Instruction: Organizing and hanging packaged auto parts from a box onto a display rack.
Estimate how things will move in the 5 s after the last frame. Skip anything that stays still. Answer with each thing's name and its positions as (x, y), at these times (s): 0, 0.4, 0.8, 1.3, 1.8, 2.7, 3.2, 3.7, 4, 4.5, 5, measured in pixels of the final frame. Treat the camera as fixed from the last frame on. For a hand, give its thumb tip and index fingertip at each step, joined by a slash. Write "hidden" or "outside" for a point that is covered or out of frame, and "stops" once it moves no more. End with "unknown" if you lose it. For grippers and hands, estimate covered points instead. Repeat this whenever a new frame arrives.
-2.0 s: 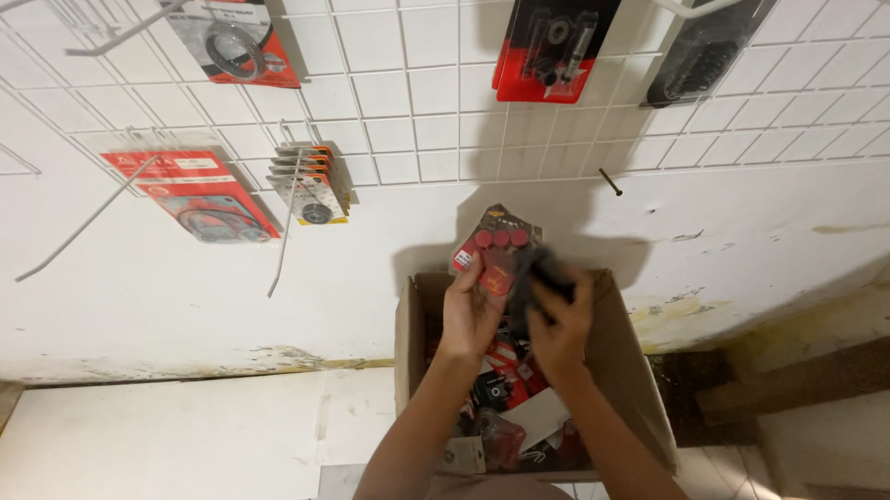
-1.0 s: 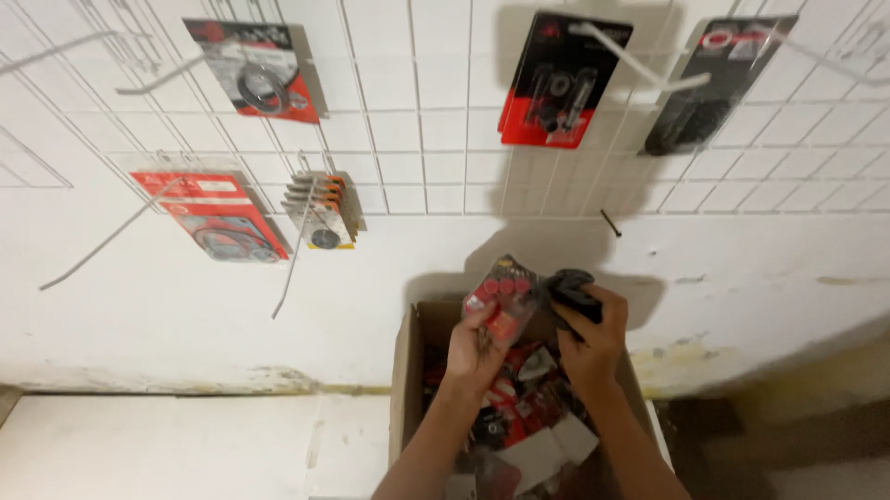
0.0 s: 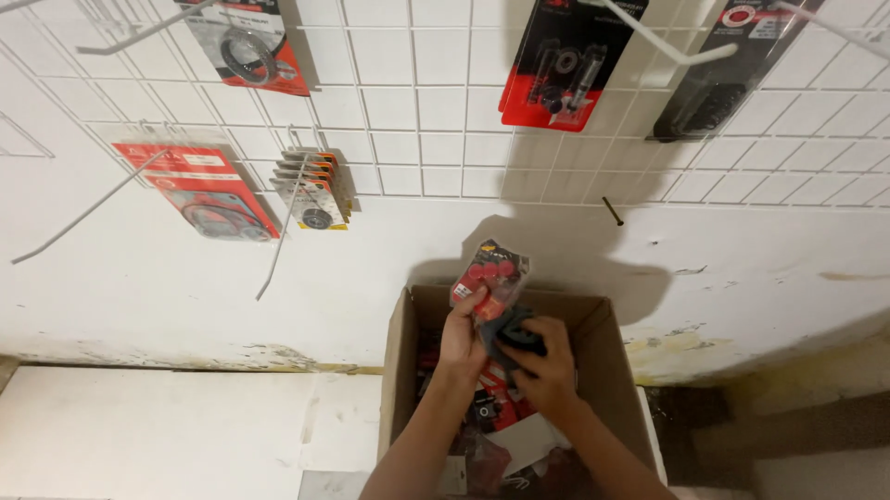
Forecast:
clear blister pack of pink rollers: (491, 278) (489, 281) (490, 286) (501, 289) (498, 298) (512, 289) (513, 297) (508, 294) (497, 301) (500, 286) (497, 295)
dark gray cloth: (512, 336) (521, 321) (530, 305) (564, 300) (539, 328) (555, 328) (579, 303) (568, 319) (563, 329) (520, 325) (529, 309)
left hand: (482, 293)/(491, 282) (480, 292)/(482, 285) (482, 297)/(483, 287) (488, 299)/(489, 290) (490, 317)/(492, 304) (531, 308)/(519, 305) (532, 317)/(525, 302) (521, 321)/(502, 305) (471, 295)/(487, 292) (480, 293)/(495, 301) (482, 302)/(494, 302)
right hand: (515, 370)/(502, 345) (523, 334)/(511, 330) (527, 320)/(524, 324) (564, 301)/(560, 290) (522, 314)/(530, 313) (546, 315)/(559, 306) (567, 293)/(579, 288) (552, 312)/(558, 306) (551, 323)/(569, 289) (521, 331)/(519, 311) (534, 323)/(522, 298)

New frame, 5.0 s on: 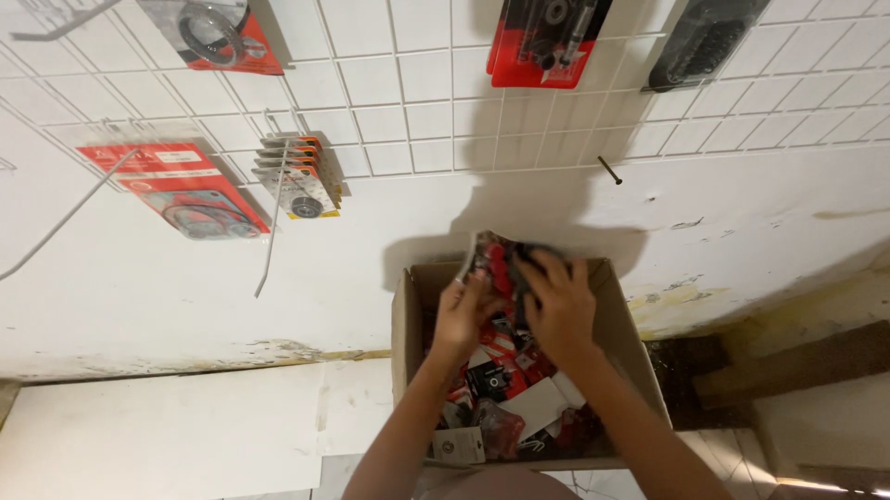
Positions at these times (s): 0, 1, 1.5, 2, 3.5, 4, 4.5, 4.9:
clear blister pack of pink rollers: (494, 264) (502, 273) (498, 280) (519, 282) (495, 286) (507, 291) (483, 310) (479, 283)
dark gray cloth: (527, 275) (527, 253) (517, 255) (543, 241) (537, 293) (550, 297) (512, 293) (487, 291)
left hand: (479, 273)/(491, 272) (492, 278)/(502, 275) (482, 261)/(501, 279) (496, 269)/(504, 270) (454, 263)/(466, 285) (470, 271)/(477, 271) (484, 278)/(494, 286) (511, 326)/(493, 278)
right hand: (533, 288)/(519, 264) (537, 257)/(507, 243) (514, 283)/(513, 284) (545, 260)/(519, 259) (527, 293)/(534, 259) (531, 305)/(541, 275) (506, 315)/(492, 293) (498, 317)/(473, 301)

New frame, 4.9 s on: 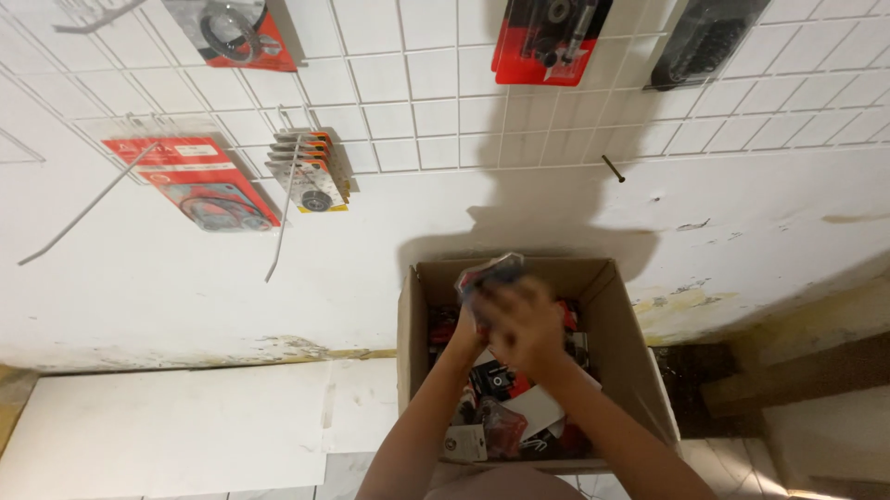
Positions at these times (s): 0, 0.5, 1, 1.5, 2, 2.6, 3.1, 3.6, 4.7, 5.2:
clear blister pack of pink rollers: (484, 283) (479, 291) (489, 307) (488, 284) (476, 297) (493, 283) (487, 304) (491, 302) (495, 292) (516, 282)
dark gray cloth: (491, 290) (495, 311) (516, 286) (482, 319) (506, 297) (488, 306) (511, 285) (505, 271) (528, 290) (517, 304)
left hand: (514, 326)/(498, 279) (506, 309)/(508, 288) (515, 307)/(508, 288) (469, 285)/(484, 282) (492, 311)/(498, 286) (491, 262)/(502, 261) (521, 283)/(518, 280) (511, 284)/(518, 277) (507, 271)/(515, 272) (518, 292)/(523, 270)
right hand: (501, 316)/(477, 300) (507, 327)/(483, 313) (518, 294)/(502, 281) (489, 338)/(476, 324) (511, 322)/(502, 302) (490, 325)/(478, 307) (517, 304)/(498, 287) (507, 294)/(494, 276) (536, 302)/(523, 284) (522, 327)/(512, 312)

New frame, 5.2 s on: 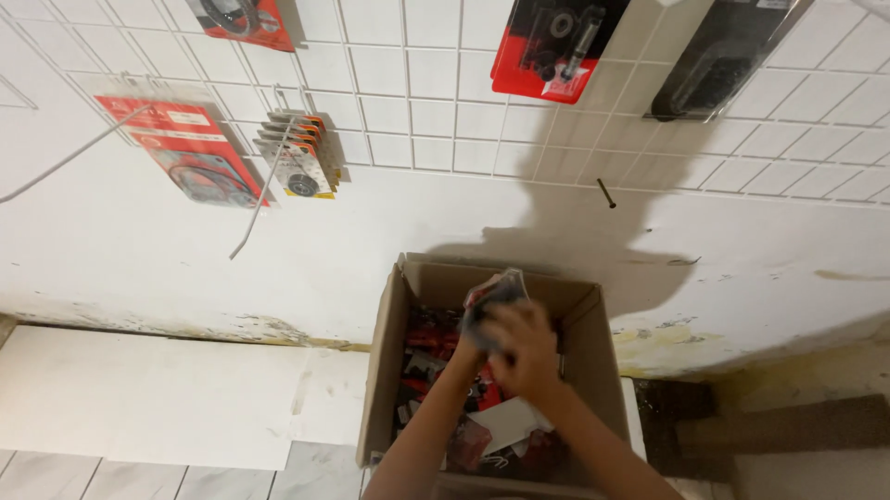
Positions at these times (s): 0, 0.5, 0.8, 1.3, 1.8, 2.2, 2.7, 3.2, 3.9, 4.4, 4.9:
clear blister pack of pink rollers: (494, 294) (490, 308) (478, 299) (475, 293) (500, 301) (501, 307) (476, 300) (492, 293) (510, 303) (488, 305) (483, 285)
dark gray cloth: (489, 317) (490, 323) (489, 329) (489, 304) (536, 315) (554, 307) (483, 335) (542, 296) (523, 269) (504, 267) (515, 288)
left hand: (493, 305)/(504, 283) (495, 300)/(497, 300) (472, 287)/(479, 299) (473, 263)/(469, 267) (487, 270)/(454, 260) (478, 282)/(492, 272) (456, 270)/(485, 284) (473, 247)/(495, 264) (492, 249)/(508, 267) (477, 253)/(504, 271) (446, 234)/(502, 249)
right hand: (493, 340)/(483, 323) (498, 349)/(488, 324) (495, 338)/(492, 313) (488, 297)/(503, 272) (507, 305)/(526, 299) (544, 307)/(550, 298) (482, 359)/(482, 342) (533, 315)/(544, 281) (523, 300)/(516, 270) (512, 298)/(498, 259) (515, 322)/(501, 288)

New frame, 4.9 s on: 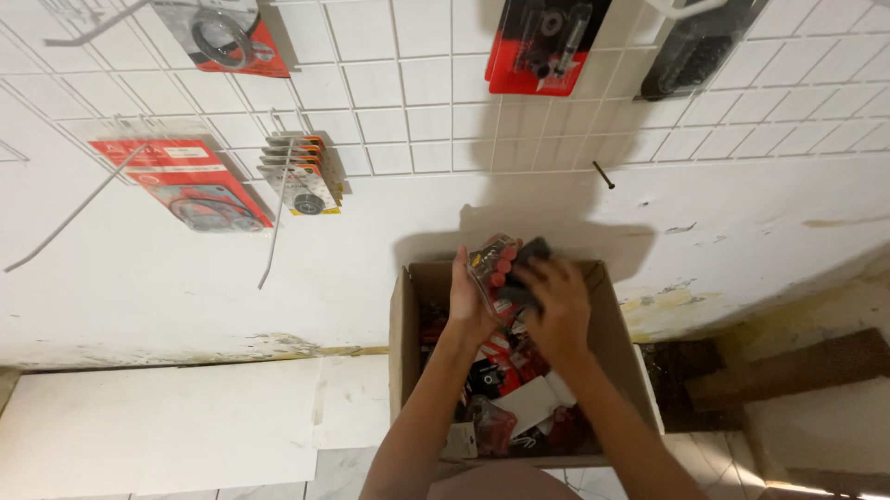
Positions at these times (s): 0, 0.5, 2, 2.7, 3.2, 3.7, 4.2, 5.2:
clear blister pack of pink rollers: (496, 275) (488, 267) (501, 296) (499, 300) (497, 289) (487, 286) (470, 279) (460, 278)
dark gray cloth: (526, 274) (506, 306) (515, 264) (514, 262) (517, 248) (513, 264) (517, 283) (506, 334)
left hand: (455, 230)/(510, 238) (462, 247)/(484, 240) (475, 246)/(497, 255) (476, 250)/(504, 260) (474, 252)/(501, 258) (481, 263)/(480, 265) (460, 249)/(466, 255) (428, 270)/(442, 246)
right hand: (529, 306)/(512, 276) (516, 321)/(508, 293) (520, 293)/(507, 268) (520, 288)/(507, 256) (525, 268)/(507, 243) (528, 283)/(503, 252) (533, 307)/(506, 269) (517, 344)/(506, 316)

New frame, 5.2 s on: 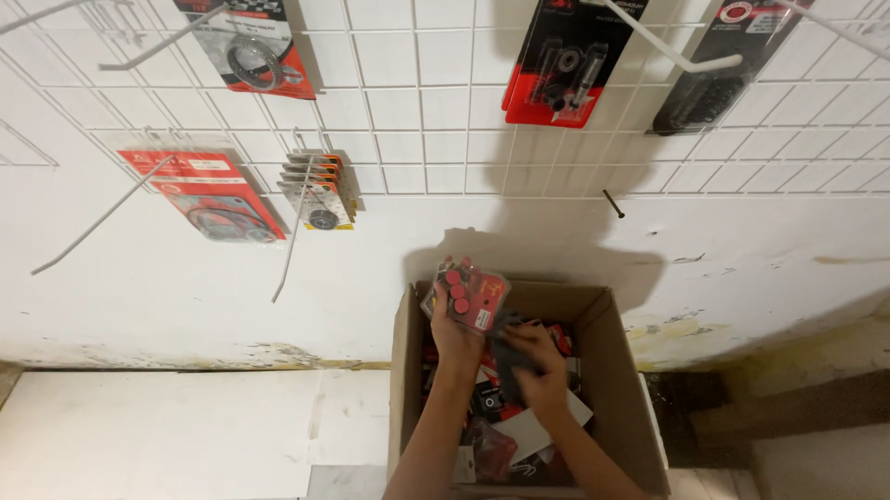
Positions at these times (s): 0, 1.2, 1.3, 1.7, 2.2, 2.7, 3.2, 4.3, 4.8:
clear blister pack of pink rollers: (469, 294) (504, 320) (500, 315) (484, 312) (479, 311) (478, 316) (510, 302) (497, 317) (495, 308)
dark gray cloth: (512, 353) (546, 320) (535, 331) (512, 350) (518, 375) (512, 327) (508, 325) (521, 303) (495, 312)
left hand: (438, 284)/(453, 262) (491, 334)/(504, 322) (484, 330)/(496, 321) (477, 332)/(486, 318) (454, 321)/(479, 311) (455, 305)/(491, 307) (480, 306)/(502, 309) (482, 296)/(498, 304) (470, 283)/(475, 297)
right hand: (521, 364)/(512, 335) (542, 352)/(534, 313) (533, 359)/(530, 326) (511, 376)/(509, 340) (519, 398)/(516, 361) (517, 351)/(501, 313) (521, 338)/(505, 309) (529, 328)/(509, 296) (509, 339)/(490, 304)

